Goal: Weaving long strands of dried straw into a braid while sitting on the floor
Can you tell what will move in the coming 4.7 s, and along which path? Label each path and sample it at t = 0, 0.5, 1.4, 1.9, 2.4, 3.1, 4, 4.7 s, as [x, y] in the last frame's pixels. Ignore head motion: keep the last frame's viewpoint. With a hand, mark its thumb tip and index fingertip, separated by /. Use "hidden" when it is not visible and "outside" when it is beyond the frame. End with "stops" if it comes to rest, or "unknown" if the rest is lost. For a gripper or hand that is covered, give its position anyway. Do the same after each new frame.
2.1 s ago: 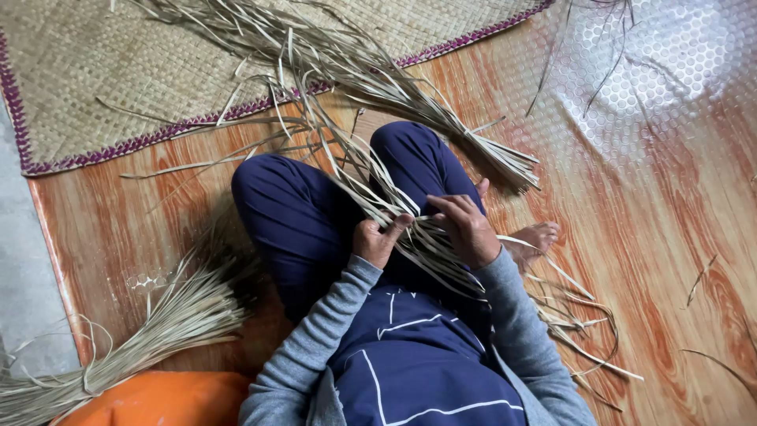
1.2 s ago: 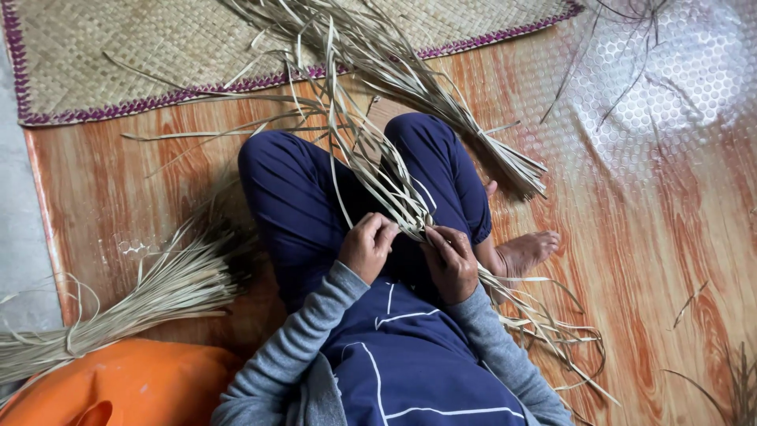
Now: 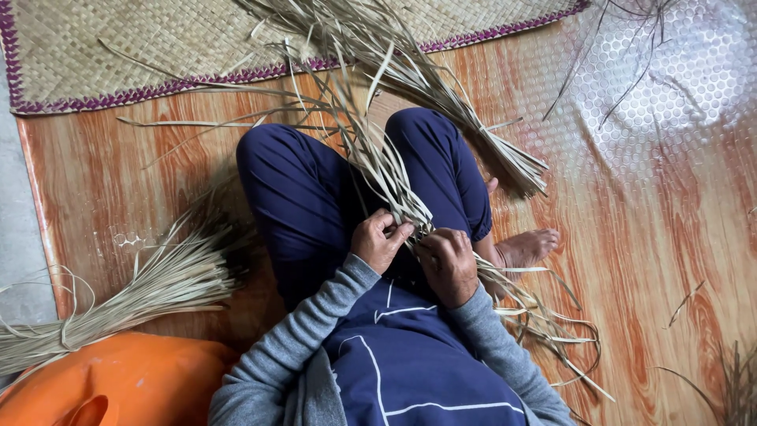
long loose bundle of straw: [392, 63] [392, 63] [392, 63] [369, 31] [363, 26] [355, 28] [365, 37] [359, 37]
left hand: [417, 223]/[402, 233] [408, 219]/[402, 226] [311, 176]/[303, 164] [321, 190]/[314, 174] stops
right hand: [420, 249]/[422, 240] [441, 239]/[449, 221] [541, 255]/[546, 260] [539, 173]/[541, 172] [534, 171]/[537, 173] [537, 170]/[541, 170] [530, 184]/[535, 184] [504, 215]/[511, 194]

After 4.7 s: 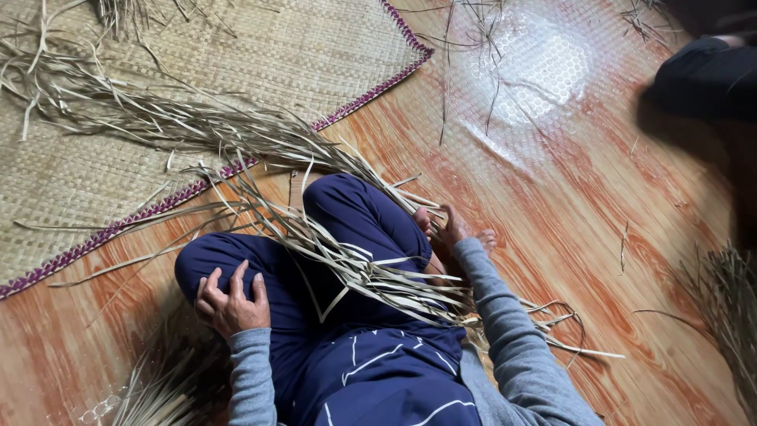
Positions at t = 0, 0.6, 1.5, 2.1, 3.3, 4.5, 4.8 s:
long loose bundle of straw: [242, 133] [217, 130] [225, 124] stops
single straw strand: hidden hidden [437, 262] [335, 257] [292, 310] stops
left hand: [256, 275]/[245, 263] [249, 278]/[237, 266] [441, 276]/[446, 279] [117, 274]/[151, 261] [40, 368]/[12, 363] [247, 283]/[234, 269] [248, 281]/[233, 270]
right hand: [442, 228]/[439, 208] [424, 239]/[431, 235] [442, 287]/[435, 241] [515, 244]/[515, 248] [506, 206]/[509, 204] [403, 203]/[405, 209] [399, 216]/[408, 215]

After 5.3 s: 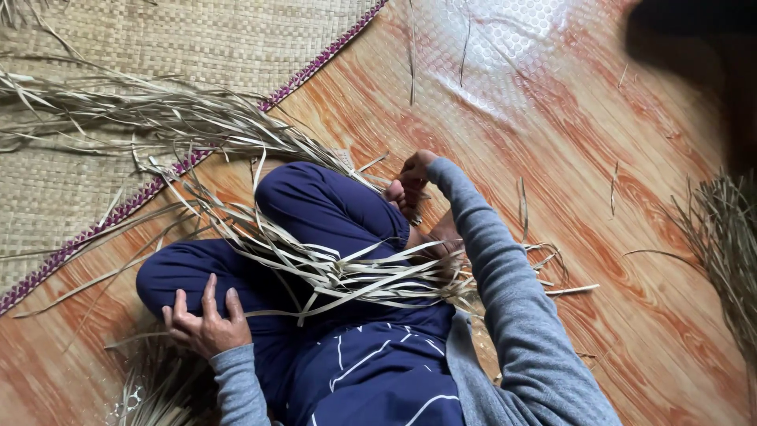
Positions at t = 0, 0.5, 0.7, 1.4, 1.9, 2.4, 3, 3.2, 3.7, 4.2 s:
single straw strand: [278, 312] [278, 312] [278, 312] [343, 300] [344, 327] [308, 255] [340, 317] [340, 313] [310, 247] [321, 235]
left hand: [230, 288]/[213, 279] [230, 292]/[212, 283] [232, 290]/[214, 281] [317, 317]/[310, 303] [325, 336]/[325, 333] unknown
right hand: [396, 178]/[397, 177] [379, 177]/[380, 171] [366, 170]/[368, 168] [387, 302]/[381, 282] [367, 327]/[365, 322] [502, 187]/[499, 185] [358, 328]/[335, 314] [375, 309]/[370, 305] [480, 197]/[482, 199] [463, 241]/[461, 229]

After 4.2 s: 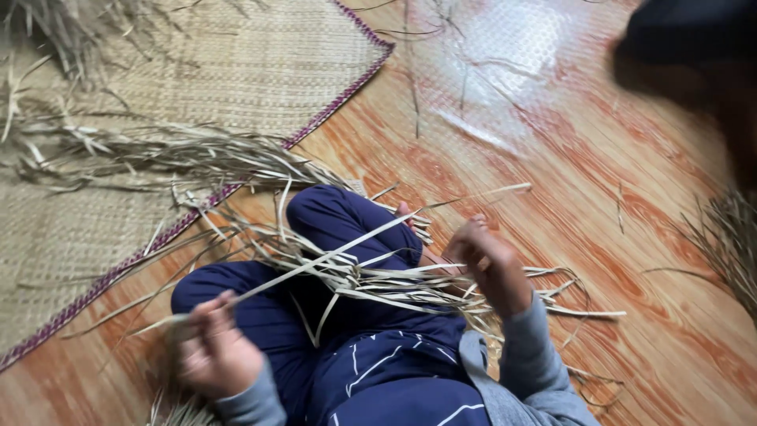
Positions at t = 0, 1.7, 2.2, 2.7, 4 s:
single straw strand: [331, 254] [351, 306] [360, 265] [346, 242] [295, 321]
right hand: [461, 254]/[459, 244] [490, 208]/[480, 204] [512, 203]/[504, 199] [380, 304]/[378, 293] [347, 269]/[350, 267]

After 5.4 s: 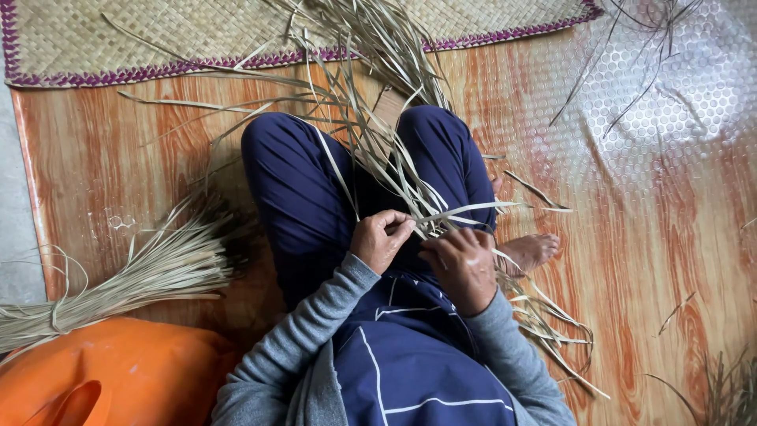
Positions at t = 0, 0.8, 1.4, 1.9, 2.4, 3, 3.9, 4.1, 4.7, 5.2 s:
single straw strand: [461, 209] [488, 205] [481, 210] [480, 217] [480, 214] hidden hidden hidden hidden hidden
left hand: [414, 223]/[413, 221] [415, 224]/[417, 224] [421, 229]/[422, 227] [422, 228]/[421, 228] [422, 229]/[421, 230] [425, 236]/[424, 232] [424, 235]/[423, 235] [427, 236]/[423, 236] [427, 233]/[420, 236] [431, 238]/[424, 239]
right hand: [419, 254]/[424, 247] [418, 224]/[424, 223] [444, 247]/[458, 243] [428, 245]/[438, 239] [432, 256]/[446, 255] [436, 220]/[455, 221] [434, 255]/[439, 247] [436, 270]/[438, 263] [434, 252]/[443, 247] [432, 235]/[444, 227]

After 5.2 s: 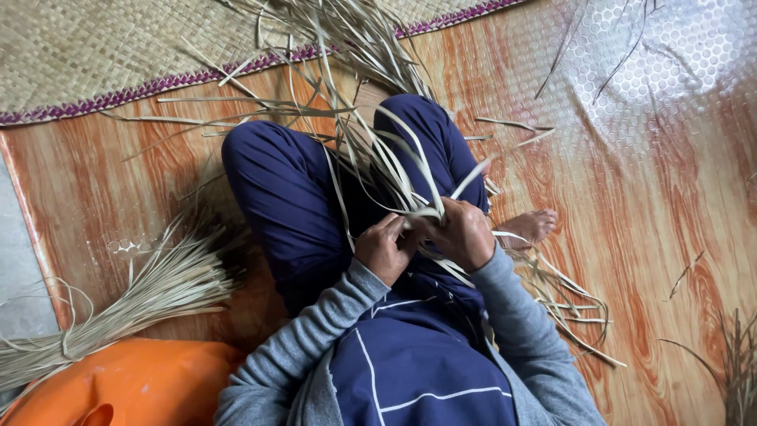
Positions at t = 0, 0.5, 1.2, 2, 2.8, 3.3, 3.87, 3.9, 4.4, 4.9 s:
partly woven straw braid: [423, 220] [424, 222] [425, 228] [419, 222] [416, 224] [419, 224] [419, 207] [418, 207] [411, 215] [409, 213]
left hand: [421, 229]/[414, 231] [418, 223]/[413, 228] [421, 225]/[410, 225] [409, 213]/[406, 218] [230, 40]/[234, 44] [410, 217]/[395, 224] [407, 210]/[400, 219] [406, 209]/[400, 220] [391, 221]/[395, 214] [391, 211]/[389, 216]
right hand: [421, 226]/[433, 217] [434, 220]/[451, 214] [425, 247]/[448, 249] [393, 265]/[430, 202] [423, 243]/[415, 232] [424, 246]/[430, 221] [493, 329]/[496, 290] [491, 332]/[499, 282] [408, 245]/[413, 234] [404, 240]/[412, 234]

